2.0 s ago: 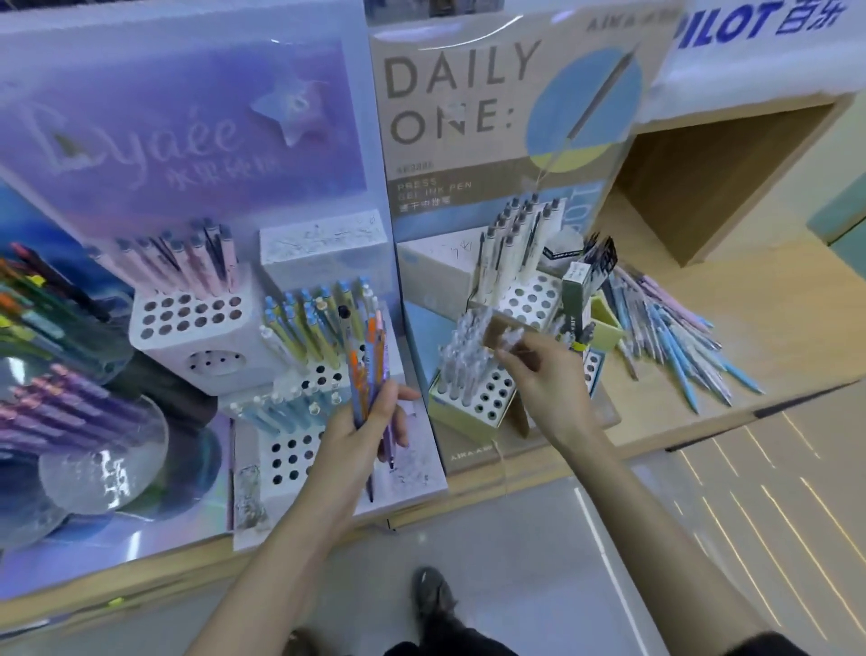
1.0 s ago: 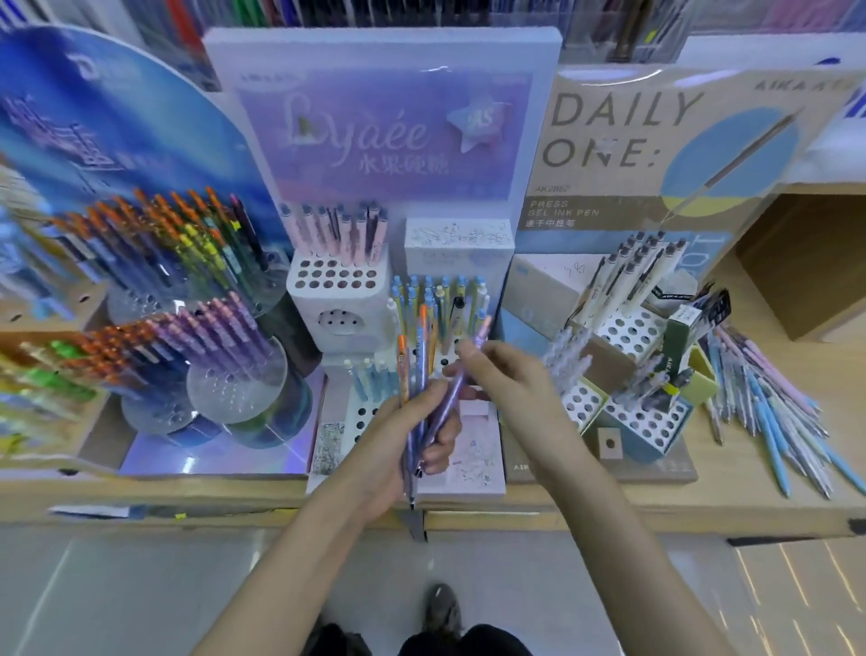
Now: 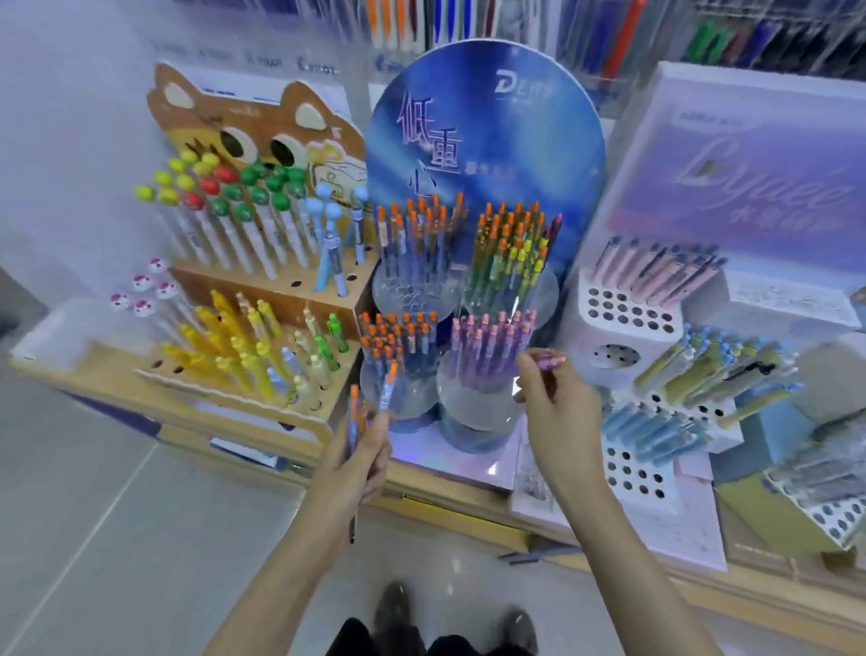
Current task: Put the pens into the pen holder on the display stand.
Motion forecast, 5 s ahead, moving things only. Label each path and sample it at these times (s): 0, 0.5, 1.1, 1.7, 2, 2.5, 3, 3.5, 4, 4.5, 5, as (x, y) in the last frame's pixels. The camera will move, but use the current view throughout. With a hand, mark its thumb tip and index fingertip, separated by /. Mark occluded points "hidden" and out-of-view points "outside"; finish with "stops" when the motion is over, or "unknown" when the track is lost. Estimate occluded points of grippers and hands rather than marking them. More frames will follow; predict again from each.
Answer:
purple pen with pink top: (536, 368) (487, 369) (463, 359) (457, 355) stops
blue pen with orange top: (383, 406) (363, 395) (344, 387) (340, 388) (361, 412) (425, 405) (397, 393) (420, 405) (406, 396) stops
blue pen with orange top: (353, 453) (330, 435) (308, 427) (304, 426) (320, 441) (322, 432) (310, 406) (306, 376) (350, 362) (373, 374) (372, 371)
left hand: (388, 413)/(393, 425) (359, 406)/(375, 409) (339, 397)/(362, 407) (338, 395)/(362, 407) (355, 420)/(366, 450) (349, 421)/(350, 443) (322, 404)/(320, 413) (323, 384)/(320, 377) (357, 367)/(358, 361) (380, 376)/(374, 375) (376, 370)/(370, 368)
right hand: (525, 355)/(515, 370) (476, 358)/(485, 379) (449, 343)/(464, 368) (457, 341)/(470, 353) (373, 398)/(375, 409) (434, 405)/(431, 393) (410, 397)/(405, 380) (433, 408)/(431, 387) (417, 393)/(417, 375) (417, 400)/(419, 382) (410, 396)/(410, 379)

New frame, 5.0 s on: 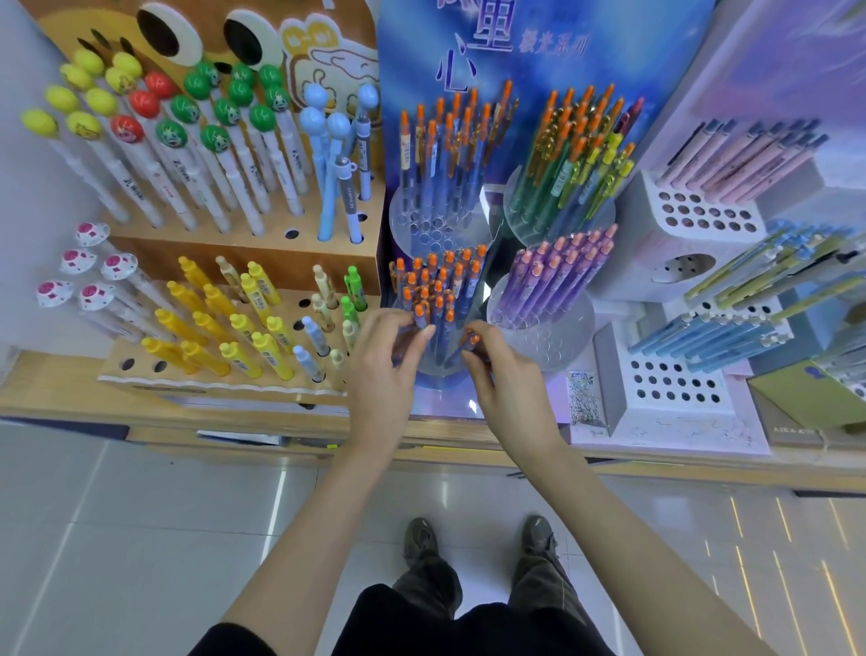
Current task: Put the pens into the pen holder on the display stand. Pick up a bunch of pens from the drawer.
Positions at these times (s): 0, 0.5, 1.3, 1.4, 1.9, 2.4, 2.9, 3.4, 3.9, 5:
left hand: (427, 326)/(417, 326) (435, 338)/(421, 343) (648, 528)/(675, 537) (712, 559)/(738, 569) outside outside outside outside outside outside
right hand: (468, 350)/(464, 330) (461, 349)/(466, 333) (769, 570)/(756, 567) (857, 642)/(850, 639) outside outside outside outside outside outside

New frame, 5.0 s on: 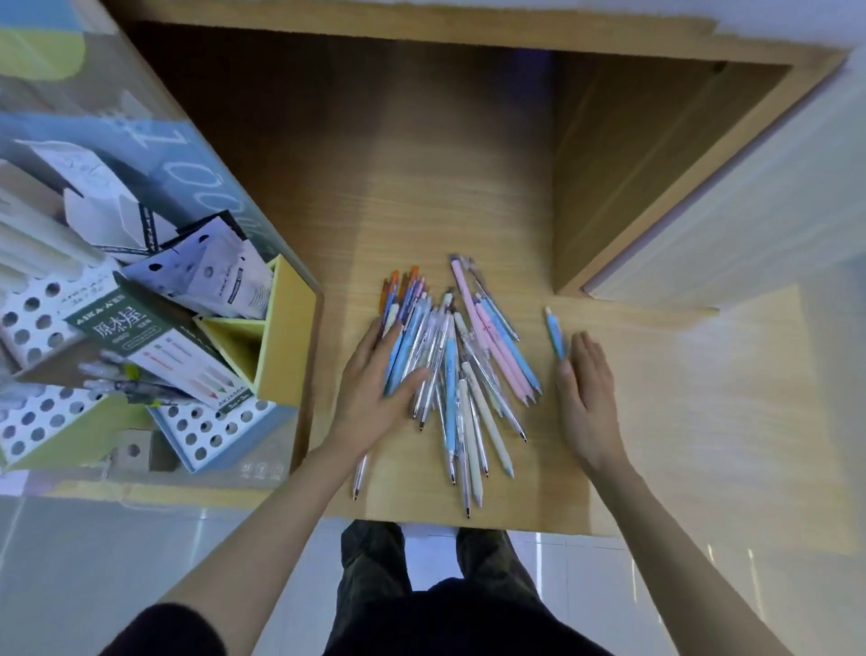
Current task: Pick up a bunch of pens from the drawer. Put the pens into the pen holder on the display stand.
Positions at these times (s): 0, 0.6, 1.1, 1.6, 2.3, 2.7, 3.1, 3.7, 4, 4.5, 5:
bunch of assorted pens: (407, 346) (403, 347) (386, 339) (363, 349) (390, 401) (372, 386) (369, 376) (376, 355) (312, 347) outside outside
pastel pink pen: (503, 349) (474, 325) (455, 322) (448, 366) (448, 366) (467, 338) (458, 319) (518, 334) (477, 458) outside outside
pastel blue pen: (556, 338) (487, 323) (473, 317) (478, 334) (483, 346) (485, 352) (476, 318) hidden hidden hidden outside
clear barrel pen: (492, 298) (492, 298) (492, 298) (492, 298) (492, 298) (492, 298) (449, 290) (508, 286) (415, 377) outside outside
blue pen with orange top: hidden hidden hidden hidden hidden hidden hidden (377, 303) (297, 282) outside outside
blue pen with orange top: hidden hidden hidden hidden hidden hidden hidden (359, 314) (261, 311) outside outside
left hand: (424, 366)/(397, 318) (431, 368)/(367, 325) (404, 348)/(376, 351) (388, 354)/(380, 358) (429, 421)/(419, 411) (409, 395)/(391, 394) (403, 388)/(391, 388) (415, 357)/(402, 361) (383, 333)/(366, 343) (13, 471)/(30, 467) outside
right hand: (560, 358)/(574, 332) (469, 359)/(472, 330) (446, 355)/(467, 324) (487, 361)/(488, 343) (403, 301)/(382, 299) (466, 313)/(486, 328) (449, 316)/(471, 322) (501, 336)/(503, 335) (451, 420)/(439, 406) (185, 570)/(200, 597) outside

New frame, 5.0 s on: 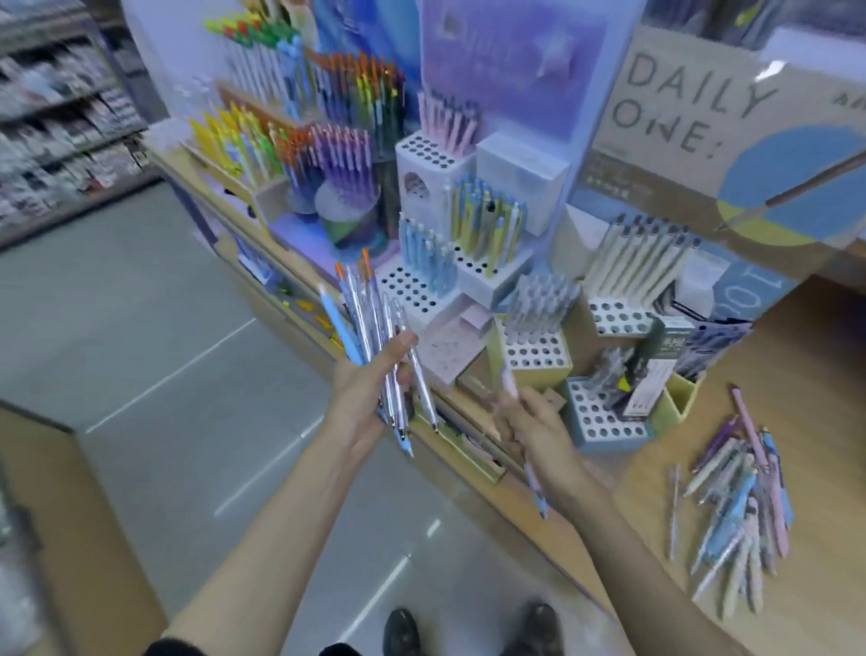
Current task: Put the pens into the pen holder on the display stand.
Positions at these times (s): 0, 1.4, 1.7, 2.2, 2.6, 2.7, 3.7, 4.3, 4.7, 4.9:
bunch of assorted pens: (380, 345) (326, 151) (336, 120) (351, 112) (350, 97) (349, 98) (346, 102) (300, 124) (318, 145) (329, 157)
pastel pink pen: (521, 430) (375, 121) (398, 77) (419, 88) (438, 116) (441, 119) (416, 90) hidden hidden hidden
pastel blue pen: (537, 494) hidden (433, 108) (442, 116) (444, 138) (446, 140) (422, 99) (356, 118) (381, 178) (386, 215)
clear barrel pen: (418, 375) (320, 166) (325, 141) (345, 132) (342, 122) (341, 123) (340, 124) (299, 136) (302, 154) (311, 166)
blue pen with orange top: (375, 300) (345, 126) (357, 95) (371, 86) (368, 69) (366, 69) (363, 76) (316, 94) (340, 121) (354, 134)
blue pen with orange top: (353, 311) (334, 127) (346, 95) (361, 86) (358, 69) (356, 69) (353, 74) (304, 95) (328, 121) (343, 135)
left hand: (415, 338)/(409, 337) (345, 162)/(332, 165) (350, 131)/(343, 135) (363, 110)/(367, 132) (364, 103)/(356, 111) (364, 102)/(356, 109) (361, 106)/(356, 119) (321, 125)/(306, 135) (327, 153)/(323, 161) (340, 171)/(326, 174)
right hand: (495, 390)/(492, 410) (405, 132)/(399, 150) (424, 84)/(421, 95) (435, 95)/(433, 99) (437, 123)/(463, 114) (435, 127)/(458, 123) (413, 88)/(421, 95) (378, 101)/(371, 91) (406, 166)/(394, 164) (409, 202)/(400, 204)

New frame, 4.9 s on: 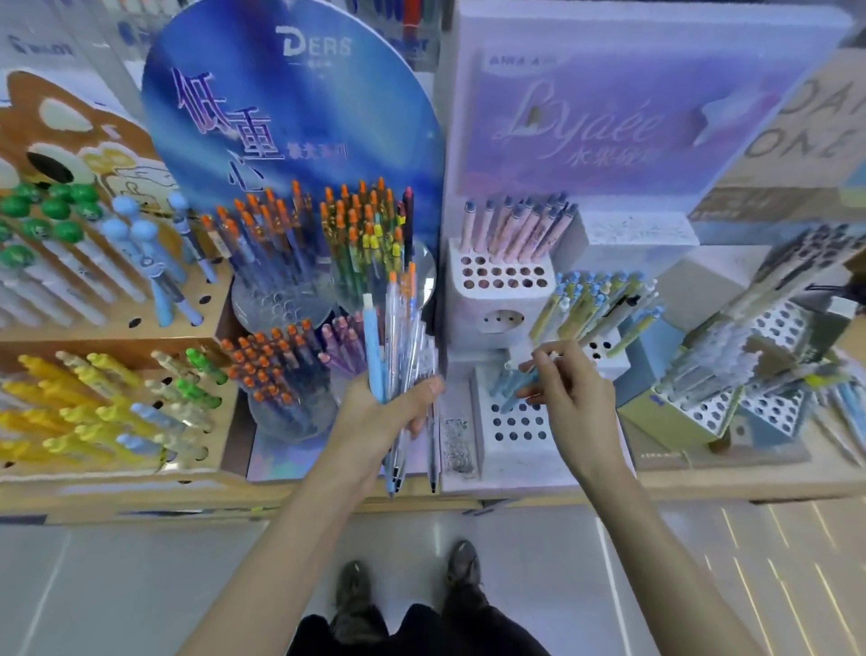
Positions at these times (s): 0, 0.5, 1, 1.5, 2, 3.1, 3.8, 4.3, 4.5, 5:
bunch of assorted pens: (399, 372) (411, 373) (416, 372) (418, 366) (416, 365) (427, 372) (438, 371) (380, 390) (347, 393) (260, 440)
pastel blue pen: (524, 388) (558, 386) (559, 383) (565, 384) (565, 388) (583, 385) (575, 388) (575, 388) (575, 388) hidden
clear barrel pen: (433, 419) (443, 417) (447, 415) (448, 410) (445, 408) (457, 416) (468, 415) (415, 429) (382, 438) (286, 502)
blue pen with orange top: (411, 318) (423, 320) (429, 317) (432, 314) (432, 313) (445, 321) (455, 320) (396, 321) (358, 324) (311, 347)
blue pen with orange top: (392, 329) (406, 326) (412, 325) (413, 320) (413, 320) (426, 326) (436, 326) (370, 330) (331, 336) (264, 385)
left hand: (438, 381)/(418, 398) (450, 377)/(434, 389) (455, 375)/(441, 382) (457, 370)/(443, 377) (453, 372)/(443, 378) (467, 376)/(450, 389) (482, 380)/(463, 381) (426, 389)/(427, 383) (398, 397)/(401, 381) (309, 459)/(316, 440)
right hand: (540, 354)/(532, 364) (584, 364)/(569, 371) (575, 362)/(570, 368) (570, 359)/(575, 373) (563, 384)/(566, 391) (597, 376)/(596, 358) (580, 381)/(582, 358) (425, 362)/(421, 369) (395, 359)/(391, 373) (309, 297)/(305, 314)

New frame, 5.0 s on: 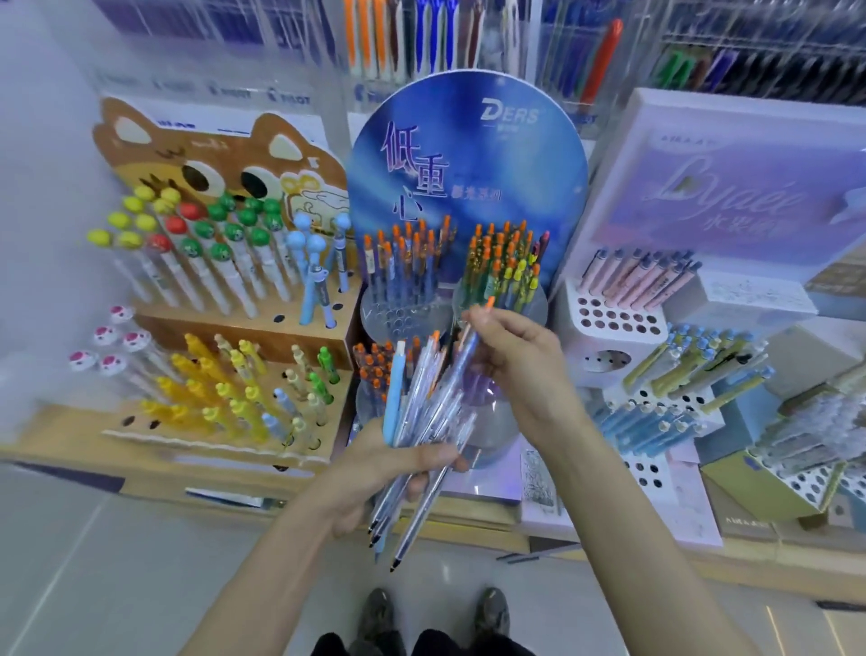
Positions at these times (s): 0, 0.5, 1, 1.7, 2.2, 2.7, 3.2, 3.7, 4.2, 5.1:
bunch of assorted pens: (413, 433) (297, 464) (292, 460) (293, 459) (286, 457) (291, 453) (295, 464) (273, 473) (254, 451) (258, 438)
clear barrel pen: (433, 492) (319, 501) (310, 495) (312, 495) (305, 496) (307, 492) (301, 517) (283, 509) (272, 482) (276, 469)
blue pen with orange top: (461, 358) (435, 381) (408, 437) (394, 419) (402, 416) (383, 415) hidden hidden hidden hidden
blue pen with orange top: (421, 385) (295, 414) (291, 409) (294, 407) (284, 408) (291, 404) (316, 414) (391, 373) (359, 402) (365, 403)
left hand: (464, 455)/(453, 442) (334, 463)/(341, 469) (324, 461)/(334, 470) (324, 458)/(333, 464) (314, 460)/(328, 467) (317, 457)/(333, 460) (324, 486)/(340, 460) (302, 475)/(312, 488) (291, 446)/(297, 455) (296, 432)/(302, 434)
right hand: (469, 314)/(457, 329) (446, 360)/(449, 357) (426, 436)/(425, 431) (397, 412)/(404, 411) (398, 405)/(408, 421) (375, 401)/(396, 416) (315, 370)/(327, 399) (412, 344)/(403, 338) (364, 393)/(362, 382) (377, 397)/(361, 388)

